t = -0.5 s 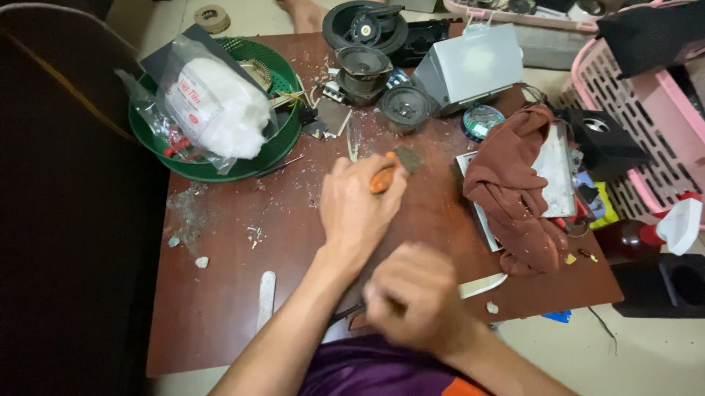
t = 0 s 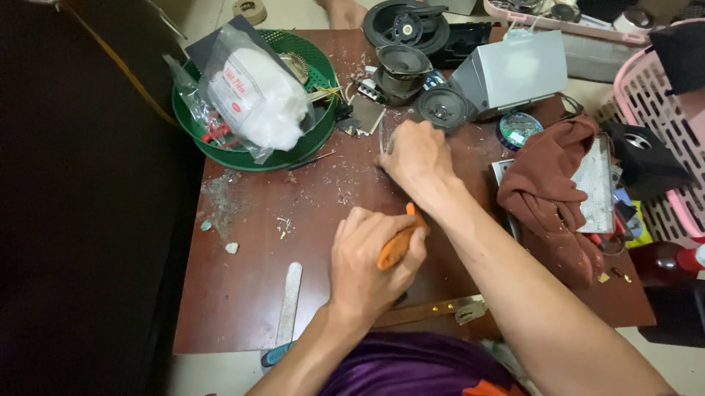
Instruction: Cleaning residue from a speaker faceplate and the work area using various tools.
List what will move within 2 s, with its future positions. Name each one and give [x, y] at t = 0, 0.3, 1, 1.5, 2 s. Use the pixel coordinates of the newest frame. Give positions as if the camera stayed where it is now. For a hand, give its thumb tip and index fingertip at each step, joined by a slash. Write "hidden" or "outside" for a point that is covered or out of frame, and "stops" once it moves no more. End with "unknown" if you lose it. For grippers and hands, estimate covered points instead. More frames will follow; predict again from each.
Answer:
orange-handled paintbrush: [401, 239] [394, 240] [322, 203] [284, 229] [392, 185]
metal tweezers: [383, 139] [377, 148] [464, 182] [453, 193] [451, 181]
left hand: [420, 231]/[413, 223] [412, 232]/[405, 223] [328, 197]/[323, 196] [295, 220]/[287, 233] [402, 183]/[395, 179]
right hand: [384, 155]/[395, 151] [383, 165]/[399, 159] [472, 203]/[481, 207] [459, 218]/[474, 215] [426, 210]/[440, 210]

